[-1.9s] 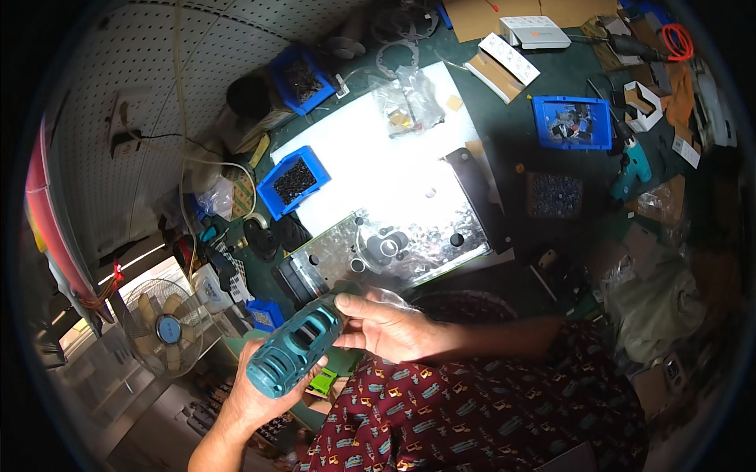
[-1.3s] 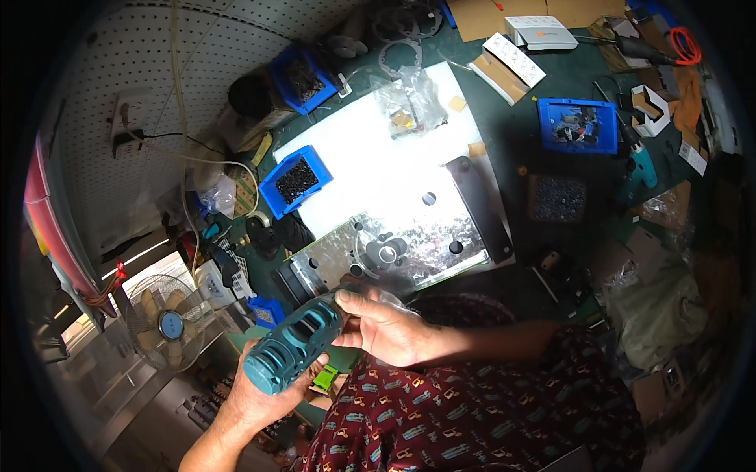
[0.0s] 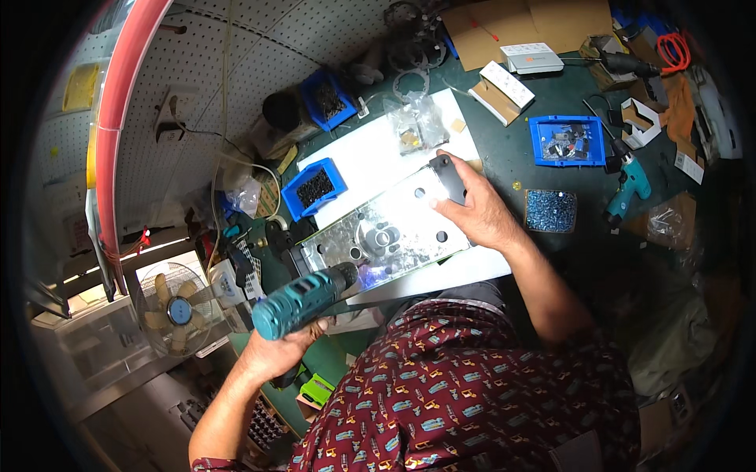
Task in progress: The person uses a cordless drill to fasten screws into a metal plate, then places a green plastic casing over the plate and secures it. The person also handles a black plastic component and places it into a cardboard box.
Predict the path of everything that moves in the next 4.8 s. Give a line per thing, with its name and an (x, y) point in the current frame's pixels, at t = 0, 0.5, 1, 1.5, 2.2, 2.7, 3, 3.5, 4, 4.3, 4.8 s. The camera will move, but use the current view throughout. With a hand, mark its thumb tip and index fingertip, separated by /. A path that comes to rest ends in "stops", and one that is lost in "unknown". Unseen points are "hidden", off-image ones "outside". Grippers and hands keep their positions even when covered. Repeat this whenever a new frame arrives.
teal cordless drill: (298, 304) (291, 308) (300, 271) (299, 267) (315, 248) (299, 244) (303, 299) (318, 298) (335, 276) (325, 279) (281, 314)
left hand: (325, 325)/(322, 304) (317, 333)/(311, 319) (329, 299)/(323, 278) (327, 297)/(322, 278) (323, 285)/(323, 278) (323, 290)/(320, 279) (329, 326)/(327, 306) (339, 326)/(337, 314) (340, 315)/(340, 304) (342, 309)/(344, 296) (323, 331)/(319, 316)

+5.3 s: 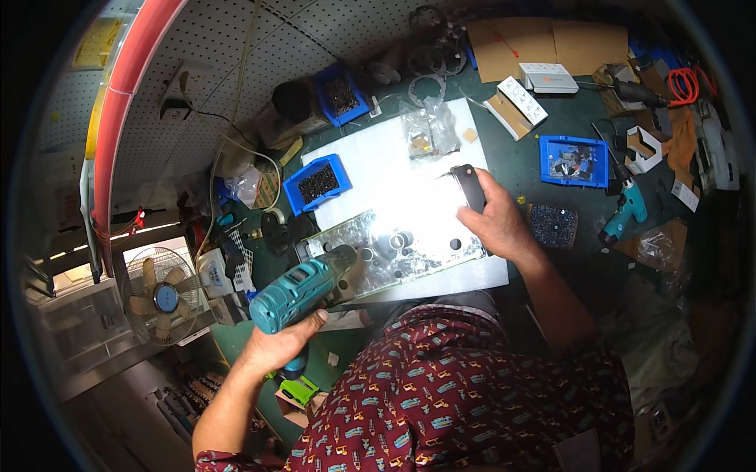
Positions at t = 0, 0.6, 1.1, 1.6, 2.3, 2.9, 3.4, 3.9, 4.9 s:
teal cordless drill: (295, 293) (297, 262) (249, 283) (266, 289) (228, 315) (228, 315) (228, 315) (228, 315) (273, 292)
green casing with metal base plate: (392, 241) (395, 237) (403, 233) (429, 223) (417, 240) (384, 232) (325, 266) (354, 263) (347, 248)
left hand: (325, 313)/(320, 296) (316, 291)/(316, 286) (315, 280)/(316, 289) (299, 284)/(286, 273) (330, 212)/(330, 192) (392, 199)/(399, 211) (327, 262)/(356, 253) (361, 257)/(385, 237) (317, 261)/(296, 258)
right hand: (460, 209)/(460, 175) (455, 208)/(456, 171) (465, 198)/(463, 168) (493, 236)/(524, 225) (438, 265)/(446, 255) (394, 263)/(421, 233) (304, 246)/(322, 239) (329, 239)/(328, 230) (358, 258)/(364, 240)

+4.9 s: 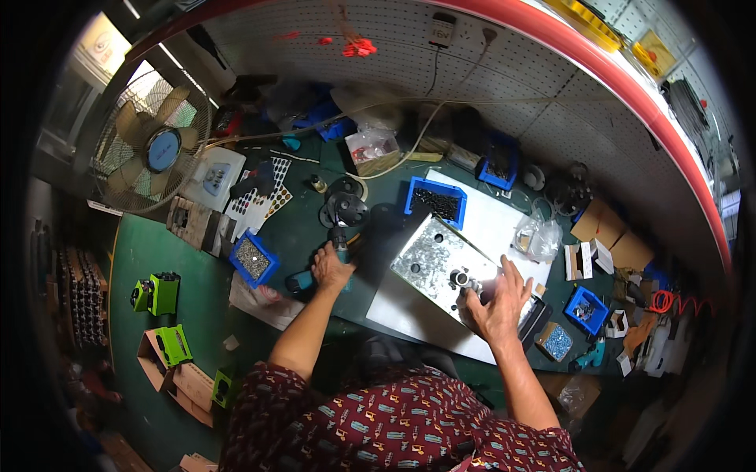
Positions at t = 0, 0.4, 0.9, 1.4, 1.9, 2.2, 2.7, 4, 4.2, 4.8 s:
teal cordless drill: (325, 262) (298, 250) (291, 257) stops
yellow-handled pliers: (352, 240) (352, 240) (352, 240) (350, 242) (332, 267) (293, 244) (429, 212) (514, 292) (516, 301) (551, 320)
left hand: (353, 258)/(330, 240) (310, 242)/(288, 242) (352, 278)/(343, 241) (343, 259)/(337, 229) (322, 258)/(319, 248) (264, 224)/(267, 187) (413, 164)/(442, 133) (494, 250)/(497, 234) (490, 257)/(492, 244) (480, 301)/(481, 281)
right hand: (470, 293)/(487, 284) (481, 292)/(491, 288) (482, 291)/(490, 287) (475, 291)/(483, 289) (464, 294)/(472, 282) (468, 290)/(475, 279) (471, 292)/(477, 282) (466, 279)/(473, 271) (467, 278)/(474, 270) (468, 283)/(479, 273)

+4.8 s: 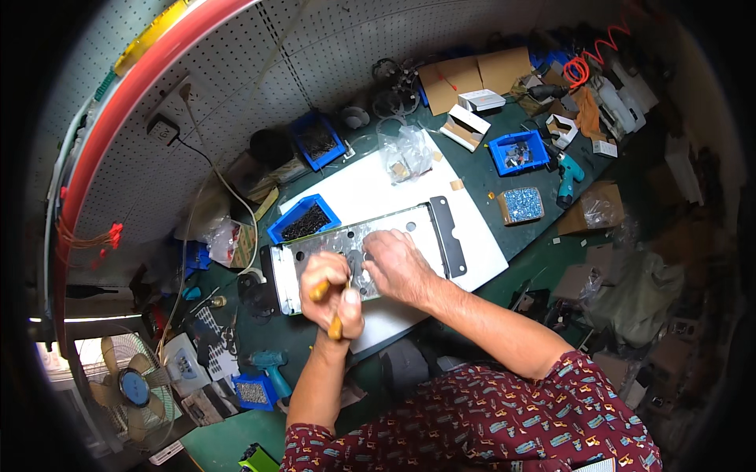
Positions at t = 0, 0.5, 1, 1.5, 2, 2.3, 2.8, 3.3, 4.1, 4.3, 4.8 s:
green casing with metal base plate: (364, 254) (360, 255) (354, 250) (370, 259) (374, 249) (375, 258) (370, 267) (363, 262) (361, 263) (361, 261) (363, 270)
yellow-handled pliers: (334, 300) (335, 275) (266, 347) (298, 341) (293, 329) (281, 326) (281, 326) (281, 326) hidden hidden hidden
black and green scissors: (230, 341) (230, 341) (230, 341) (230, 341) (230, 341) (226, 332) (235, 329) (294, 338) (334, 323) (276, 333) (279, 341)
left hand: (355, 293)/(338, 277) (391, 345)/(372, 338) (269, 336)/(249, 312) (297, 311)/(301, 310) (301, 304)/(308, 308) (255, 336)/(250, 333) (244, 344)/(233, 336) (319, 356)/(312, 331) (343, 336)/(328, 330) (295, 335)/(290, 327) (275, 316)/(266, 315)
right hand: (370, 266)/(369, 249) (372, 261)/(371, 245) (360, 260)/(362, 237) (375, 266)/(367, 225) (396, 261)/(391, 243) (399, 272)/(394, 258) (376, 276)/(380, 270) (366, 278)/(369, 269) (356, 288)/(356, 279) (357, 284)/(358, 276) (368, 282)/(371, 275)

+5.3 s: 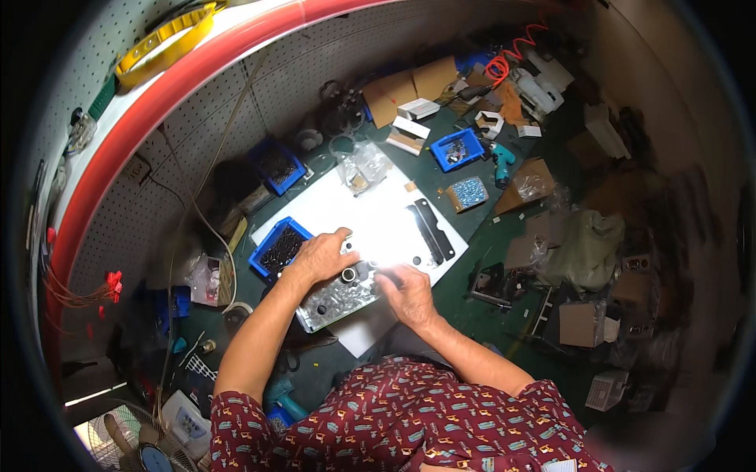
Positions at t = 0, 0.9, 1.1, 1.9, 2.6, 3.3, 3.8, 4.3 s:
left hand: (361, 255)/(347, 233) (374, 259)/(356, 247) (375, 259)/(355, 250) (376, 260)/(356, 252) (377, 259)/(355, 252) (376, 260)/(354, 254) (372, 257)/(349, 251) (337, 227)/(344, 234)
right hand: (380, 278)/(381, 271) (379, 284)/(385, 288) (377, 283)/(382, 289) (379, 289)/(381, 291) (374, 283)/(381, 286) (378, 287)/(382, 290) (372, 277)/(377, 283) (445, 229)/(444, 238)

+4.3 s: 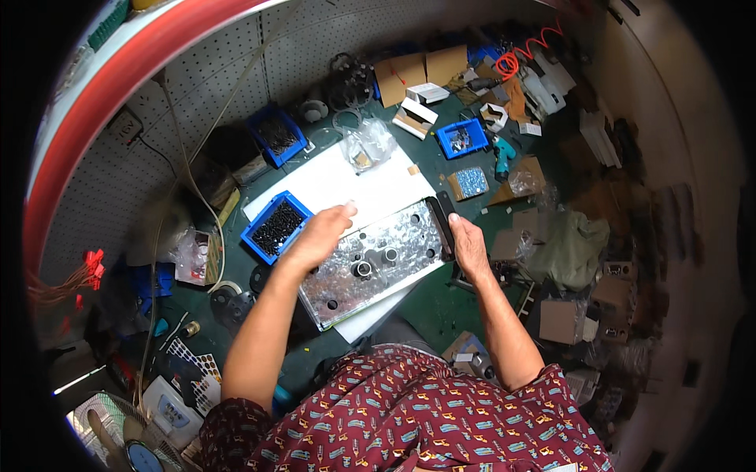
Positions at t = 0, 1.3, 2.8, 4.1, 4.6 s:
green casing with metal base plate: (372, 262) (364, 290) (376, 249) (376, 268) (381, 266)
left hand: (344, 206)/(347, 213) (292, 300)/(315, 298) (297, 272)/(308, 263) (273, 387)/(248, 385) (310, 329)/(298, 324)
right hand: (451, 217)/(446, 226) (418, 228)/(402, 252) (426, 198)/(411, 197) (431, 216)/(423, 206) (437, 212)/(426, 204)

